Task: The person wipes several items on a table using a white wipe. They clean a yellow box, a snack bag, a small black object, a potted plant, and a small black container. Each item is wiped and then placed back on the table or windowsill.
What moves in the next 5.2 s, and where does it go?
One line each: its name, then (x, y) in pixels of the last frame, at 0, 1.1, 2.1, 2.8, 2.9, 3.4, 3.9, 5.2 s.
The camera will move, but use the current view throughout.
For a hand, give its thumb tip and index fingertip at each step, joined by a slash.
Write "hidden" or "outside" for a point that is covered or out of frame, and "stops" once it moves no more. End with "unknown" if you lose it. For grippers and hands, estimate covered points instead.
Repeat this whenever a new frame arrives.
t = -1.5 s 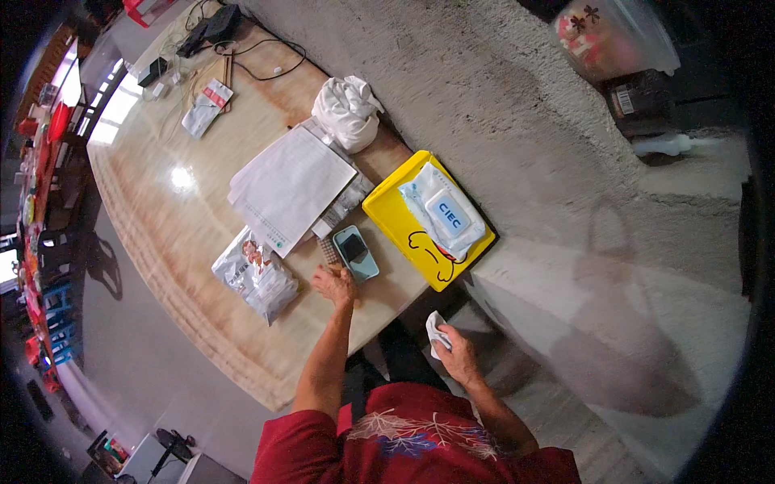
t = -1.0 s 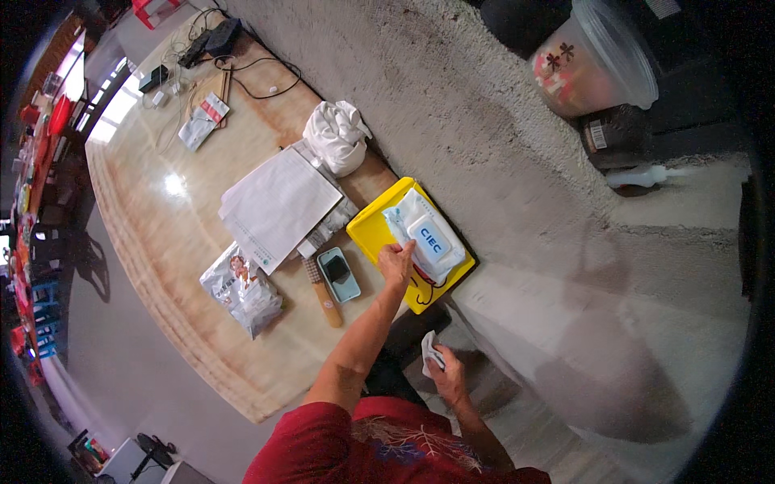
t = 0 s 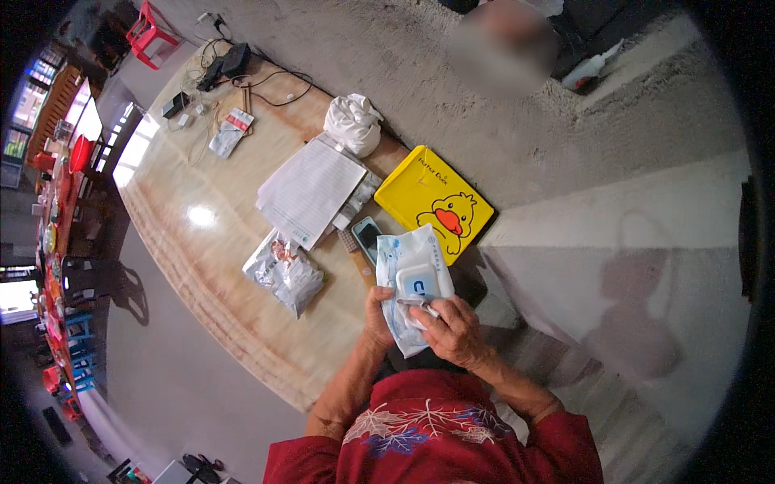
white wipe: (418, 310) (345, 327) (300, 334) (348, 395) (339, 396) (291, 354) (359, 365) (294, 317)
blue and white CIEC wet wipes pack: (414, 286) (356, 360) (343, 389) (330, 365) (329, 363) (328, 348) (311, 347) (334, 392)
left hand: (386, 289)/(412, 267) (316, 332)/(358, 319) (322, 370)/(342, 352) (310, 358)/(333, 335) (308, 355)/(334, 334) (287, 335)/(320, 321) (272, 334)/(299, 314) (320, 376)/(335, 344)
right hand: (430, 327)/(417, 310) (351, 352)/(349, 344) (317, 339)/(308, 331) (362, 405)/(359, 399) (354, 403)/(349, 398) (311, 372)/(299, 359) (371, 361)/(368, 352) (304, 333)/(298, 326)

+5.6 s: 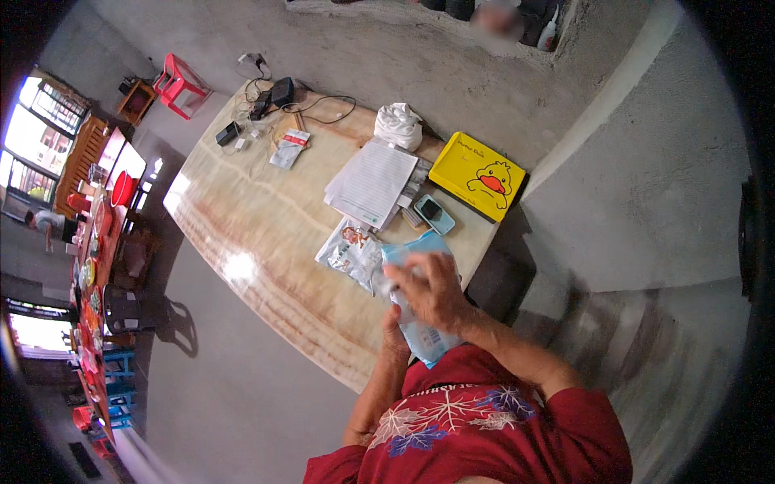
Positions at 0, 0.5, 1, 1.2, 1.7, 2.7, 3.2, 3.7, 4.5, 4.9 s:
white wipe: (385, 281) (417, 255) (418, 238) (424, 284) (412, 287) (417, 323) (413, 305) (413, 299) (408, 274) (410, 251)
blue and white CIEC wet wipes pack: (423, 299) (412, 297) (410, 298) (391, 294) (409, 296) (383, 286) (376, 285) (404, 310) (438, 325) (425, 303)
left hand: (394, 309)/(416, 285) (384, 311)/(407, 280) (383, 305)/(404, 271) (365, 302)/(385, 267) (378, 300)/(400, 269) (354, 294)/(368, 265) (355, 301)/(365, 264) (382, 312)/(404, 289) (432, 327)/(434, 300) (395, 290)/(417, 279)
right hand: (407, 290)/(393, 272) (433, 268)/(421, 251) (430, 247)/(425, 232) (437, 299)/(429, 276) (437, 305)/(421, 287) (431, 333)/(416, 327) (439, 311)/(428, 301) (437, 304)/(423, 291) (426, 283)/(417, 273) (426, 268)/(417, 256)

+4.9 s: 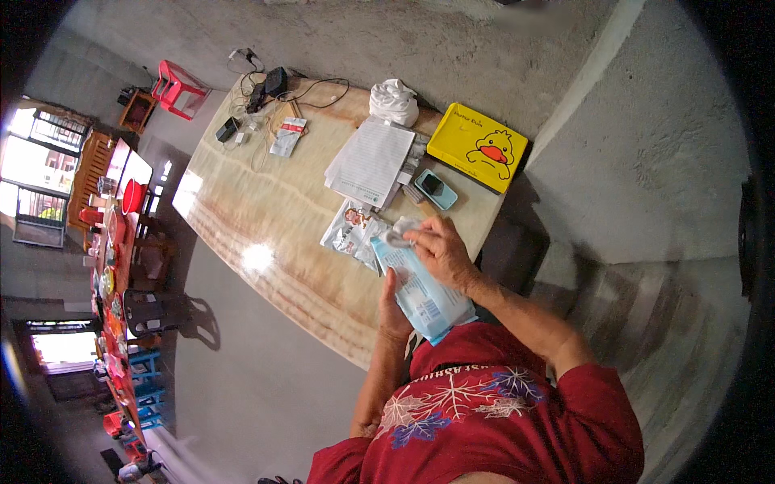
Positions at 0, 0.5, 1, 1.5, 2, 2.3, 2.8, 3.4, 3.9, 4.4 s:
white wipe: (402, 231) (422, 325) (414, 295) (453, 315) (387, 231) (421, 261) (408, 225) (437, 300) (443, 293) (500, 268)
blue and white CIEC wet wipes pack: (423, 283) (397, 276) (397, 261) (412, 263) (413, 277) (399, 270) (433, 272) (406, 277) (405, 273) (417, 245)
left hand: (390, 272)/(414, 259) (365, 275)/(386, 258) (370, 263)/(395, 244) (379, 268)/(400, 249) (389, 275)/(400, 262) (375, 268)/(392, 253) (401, 259)/(416, 251) (373, 273)/(394, 262) (397, 269)/(394, 266) (414, 243)/(402, 245)
right hand: (421, 248)/(410, 236) (446, 320)/(435, 315) (436, 298)/(419, 287) (450, 281)/(452, 258) (410, 242)/(393, 229) (438, 278)/(423, 260) (430, 245)/(417, 221) (444, 310)/(427, 298) (462, 299)/(448, 290) (501, 255)/(498, 250)

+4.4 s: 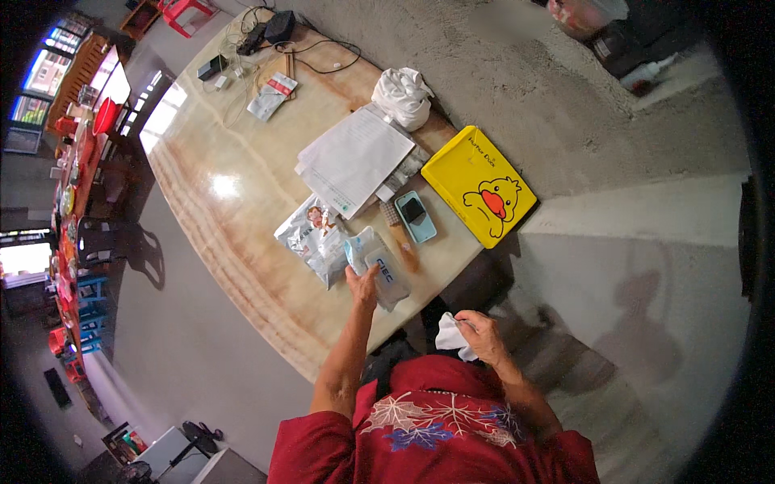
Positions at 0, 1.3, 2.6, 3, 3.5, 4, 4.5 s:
white wipe: (454, 336) (490, 268) (497, 264) (503, 265) (494, 188) (408, 208) (411, 265)
blue and white CIEC wet wipes pack: (378, 267) (379, 246) stops
yellow duck box: (478, 186) (477, 181) (478, 180) (481, 178) (469, 203) (434, 251) (414, 343)
left hand: (375, 265)/(362, 260) (430, 202)/(418, 202) (453, 187)/(441, 197) (470, 196)/(454, 190) (443, 220)/(424, 209) (408, 277)/(379, 248) (400, 348)/(356, 293)
right hand: (460, 324)/(458, 316) (496, 249)/(493, 251) (504, 243)/(494, 245) (509, 246)/(501, 247) (493, 220)/(496, 197) (421, 235)/(413, 208) (416, 263)/(407, 254)

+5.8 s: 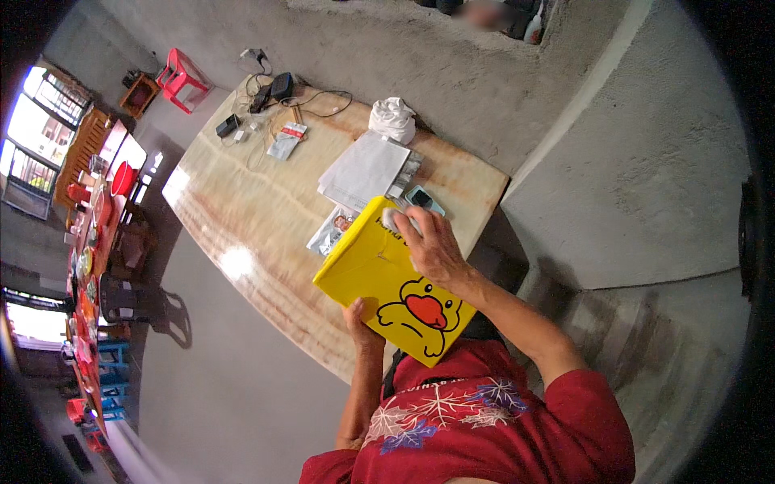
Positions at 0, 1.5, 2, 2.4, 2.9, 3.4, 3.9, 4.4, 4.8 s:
white wipe: (391, 219) (378, 278) (345, 216) (366, 291) (369, 189) (460, 323) (459, 324) (458, 325) (405, 244)
yellow duck box: (395, 281) hidden (373, 305) (375, 305) (380, 311) (368, 315) (366, 317) (357, 294) (365, 267)
right hand: (413, 242)/(399, 218) (393, 284)/(361, 269) (352, 210)/(332, 200) (400, 314)/(373, 292) (382, 194)/(372, 177) (437, 323)/(418, 304) (364, 271)/(352, 244) (437, 322)/(431, 311) (413, 281)/(413, 244)

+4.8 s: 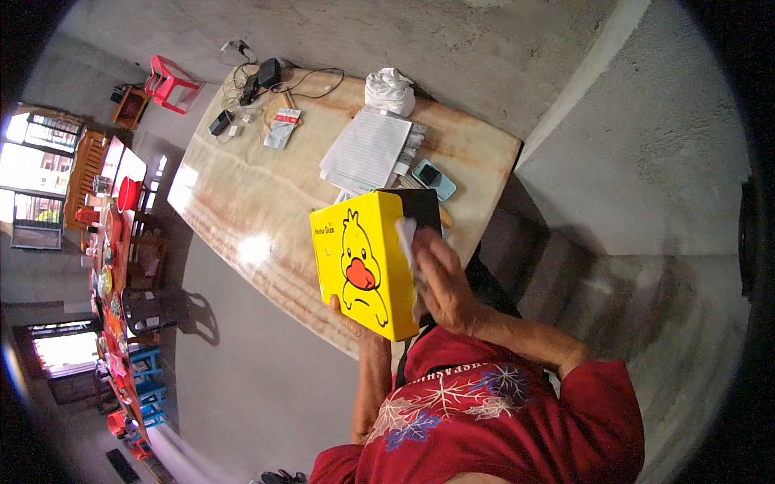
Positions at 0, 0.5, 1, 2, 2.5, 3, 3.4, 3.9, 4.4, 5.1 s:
white wipe: (409, 242) (399, 269) (392, 315) (352, 244) (394, 263) (398, 295) (388, 322) (383, 320) (377, 294) (373, 307)
yellow duck box: (373, 261) (371, 260) (371, 250) (420, 262) (402, 268) (389, 260) (380, 294) (376, 298) (367, 306) (368, 299)
left hand: (334, 296)/(347, 265) (325, 296)/(338, 263) (326, 290)/(339, 259) (402, 272)/(373, 276) (381, 273)/(371, 288) (370, 274)/(364, 292) (367, 308)/(364, 323) (350, 332)/(353, 324) (357, 319)/(357, 321) (367, 321)/(364, 322)
right hand: (422, 280)/(418, 244) (431, 297)/(416, 280) (418, 335)/(399, 330) (368, 232)/(351, 232) (420, 267)/(404, 257) (419, 309)/(401, 288) (406, 323)/(392, 312) (404, 328)/(382, 313) (395, 307)/(375, 284) (393, 320)/(373, 299)

